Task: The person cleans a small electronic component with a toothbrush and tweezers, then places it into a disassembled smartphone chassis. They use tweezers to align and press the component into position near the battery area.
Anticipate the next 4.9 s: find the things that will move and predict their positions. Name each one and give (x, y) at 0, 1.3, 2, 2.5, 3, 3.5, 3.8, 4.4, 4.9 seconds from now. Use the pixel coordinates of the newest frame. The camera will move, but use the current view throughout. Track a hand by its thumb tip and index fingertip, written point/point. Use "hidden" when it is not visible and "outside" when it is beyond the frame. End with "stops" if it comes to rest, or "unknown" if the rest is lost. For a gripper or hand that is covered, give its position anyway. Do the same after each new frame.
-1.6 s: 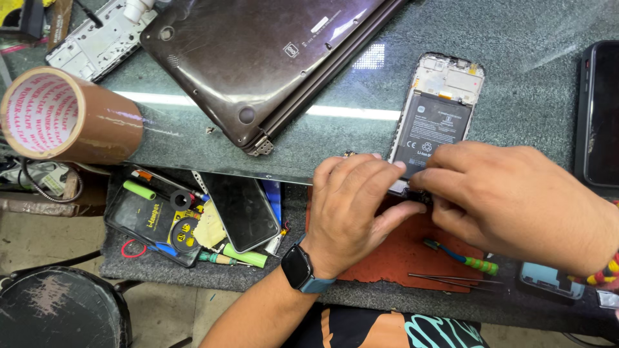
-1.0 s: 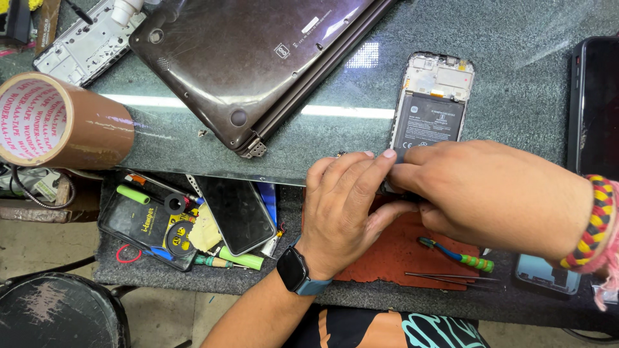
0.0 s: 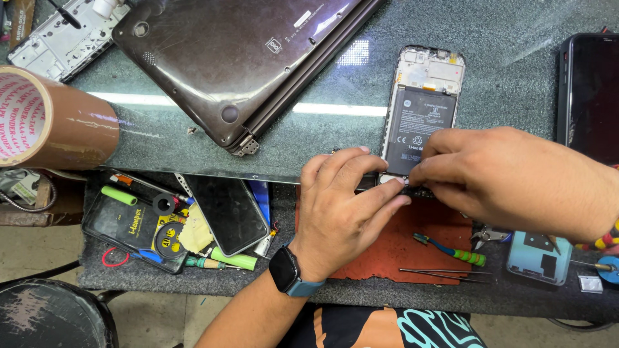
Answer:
open smartphone chassis with battery: (423, 118) (423, 118) (385, 96) (362, 87) stops
small circuit board: hidden (407, 149) (421, 162) (431, 171) (431, 171) (427, 184) (421, 181) (424, 178) (428, 179)
blue and green toothbrush: (451, 250) (451, 250) (451, 250) (451, 250) (465, 254) (477, 223) (461, 214) (458, 217) (466, 219)
left hand: (402, 202)/(400, 184) (399, 197)/(388, 157) (386, 168)/(367, 151) (400, 193)/(400, 173) (438, 208)/(420, 193) (429, 203)/(419, 180) (428, 203)/(413, 156) stops
right hand: (433, 201)/(416, 179) (423, 154)/(420, 155) (456, 195)/(452, 170) (513, 219)/(508, 200) (458, 269)/(462, 242) (468, 239)/(477, 223) (450, 231)/(450, 201) (446, 238)/(432, 207) (455, 247)/(440, 212)

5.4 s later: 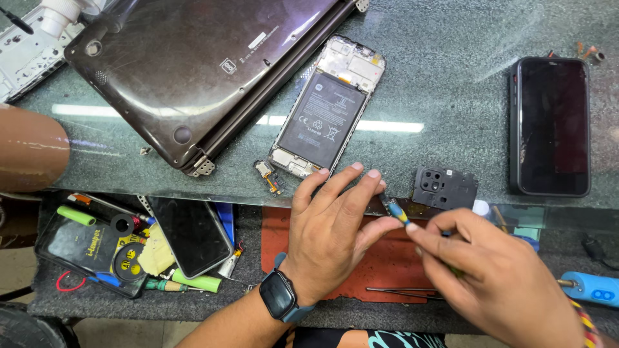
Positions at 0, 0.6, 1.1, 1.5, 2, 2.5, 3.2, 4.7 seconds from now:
blue and green toothbrush: (423, 237) (420, 228) (419, 228) (436, 202) (434, 203) (416, 217) (430, 200) (428, 173)
left hand: (394, 222)/(376, 174) (393, 218)/(376, 175) (394, 220)/(375, 173) (397, 226)/(382, 186) (382, 202)/(371, 187) (389, 214)/(376, 184) (398, 222)/(371, 194) (382, 235)/(386, 226)
right hand: (419, 260)/(403, 225) (426, 252)/(413, 223) (422, 249)/(411, 221) (438, 223)/(437, 195) (436, 214)/(439, 200) (418, 236)/(407, 213) (432, 207)/(434, 191) (400, 230)/(403, 217)

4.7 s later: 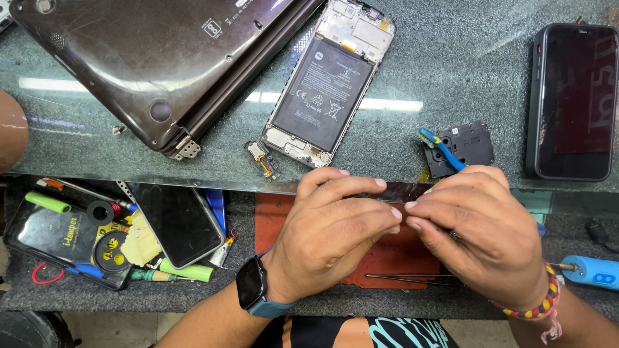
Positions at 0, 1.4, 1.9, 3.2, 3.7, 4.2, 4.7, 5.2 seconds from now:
small circuit board: hidden (399, 192) (398, 194) (396, 188) (396, 188) (395, 193) (390, 196) (383, 206)
blue and green toothbrush: (458, 164) (474, 146) stops
metal tweezers: (411, 277) (545, 267) (503, 222) (476, 234) (461, 242) (465, 239) (477, 228) (506, 219)
left hand: (390, 228)/(396, 220) (383, 212)/(395, 193) (376, 212)/(392, 188) (375, 207)/(378, 193) (376, 206)/(378, 192) (372, 207)/(377, 193) (367, 198)/(371, 188) (371, 202)/(376, 188)
right hand: (409, 222)/(414, 208) (484, 273)/(494, 261) (447, 211)/(461, 205) (424, 220)/(441, 211) (417, 234)/(427, 221) (420, 226)/(430, 218) (429, 208)/(445, 202) (460, 197)/(473, 185)

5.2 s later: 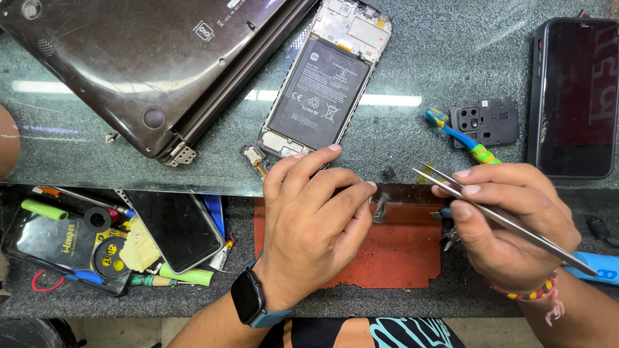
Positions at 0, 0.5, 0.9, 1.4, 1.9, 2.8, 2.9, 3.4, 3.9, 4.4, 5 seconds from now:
small circuit board: (380, 207) (355, 214) (370, 211) (395, 207) (390, 164) (388, 184) (386, 188) (384, 184) (386, 192) stops
blue and green toothbrush: (470, 144) (470, 144) (470, 144) (470, 144) (470, 158) (449, 181) (453, 180) (454, 190) (455, 197) (417, 236) (423, 237)
metal tweezers: (505, 220) (435, 256) (400, 273) stops
left hand: (367, 204)/(372, 189) (383, 268)/(389, 251) (362, 238)/(350, 238) (379, 226)/(386, 211) (373, 195)/(378, 175) (374, 197)/(363, 182) (364, 197)/(367, 179) (388, 213)/(375, 195) (380, 213)/(376, 194) (388, 213)/(378, 197) (387, 212)/(378, 196)
right hand: (458, 197)/(471, 185) (459, 264)/(441, 263) (423, 278)/(416, 266) (424, 264)/(431, 250) (476, 173)/(486, 155) (458, 198)/(456, 171) (462, 194)/(460, 167) (460, 204)/(455, 175) (459, 217)/(452, 178) (416, 259)/(411, 221) (424, 265)/(413, 216)

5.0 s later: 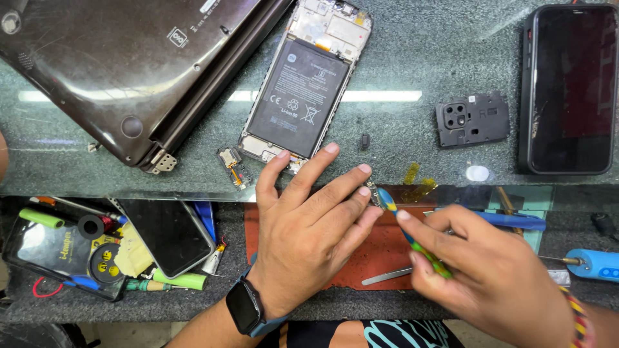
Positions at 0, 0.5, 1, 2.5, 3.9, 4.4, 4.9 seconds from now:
open smartphone chassis with battery: (305, 82) (305, 82) (305, 82) (305, 82) (401, 117) (408, 110) (405, 113)
small circuit board: (373, 192) (377, 194) (370, 192) (420, 269) (387, 209) (395, 200) (395, 196)
left hand: (375, 213)/(365, 197) (377, 215)/(368, 198) (376, 213)/(354, 174) (414, 296)/(423, 252) (371, 217)/(379, 159) (386, 212)/(387, 174) (370, 214)/(381, 187)
right hand: (416, 265)/(404, 216) (423, 262)/(411, 219) (411, 261)/(399, 216) (428, 281)/(423, 268) (416, 233)/(403, 212) (411, 229)/(405, 209) (418, 229)/(407, 208)

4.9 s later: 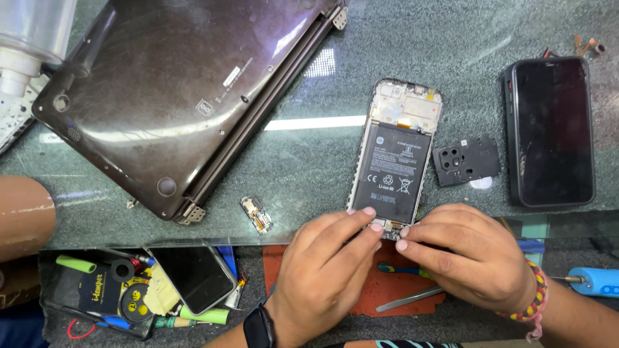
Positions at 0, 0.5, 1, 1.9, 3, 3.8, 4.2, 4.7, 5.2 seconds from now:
metal tweezers: (412, 299) (412, 299) (412, 299) (412, 299) (412, 299) (412, 299) (404, 300) (506, 256) (484, 258)
left hand: (369, 248)/(376, 225) (287, 258)/(201, 232) (163, 236)/(6, 277) (365, 250)/(381, 233) (370, 240)/(381, 220) (368, 236)/(373, 217) stops
right hand: (415, 259)/(402, 241) (412, 250)/(406, 235) (407, 246)/(407, 231) (406, 247)/(413, 232) (417, 234)/(421, 218) (427, 297)/(422, 285) (421, 304)/(424, 296) (464, 267)/(494, 266) (445, 257)/(460, 249)

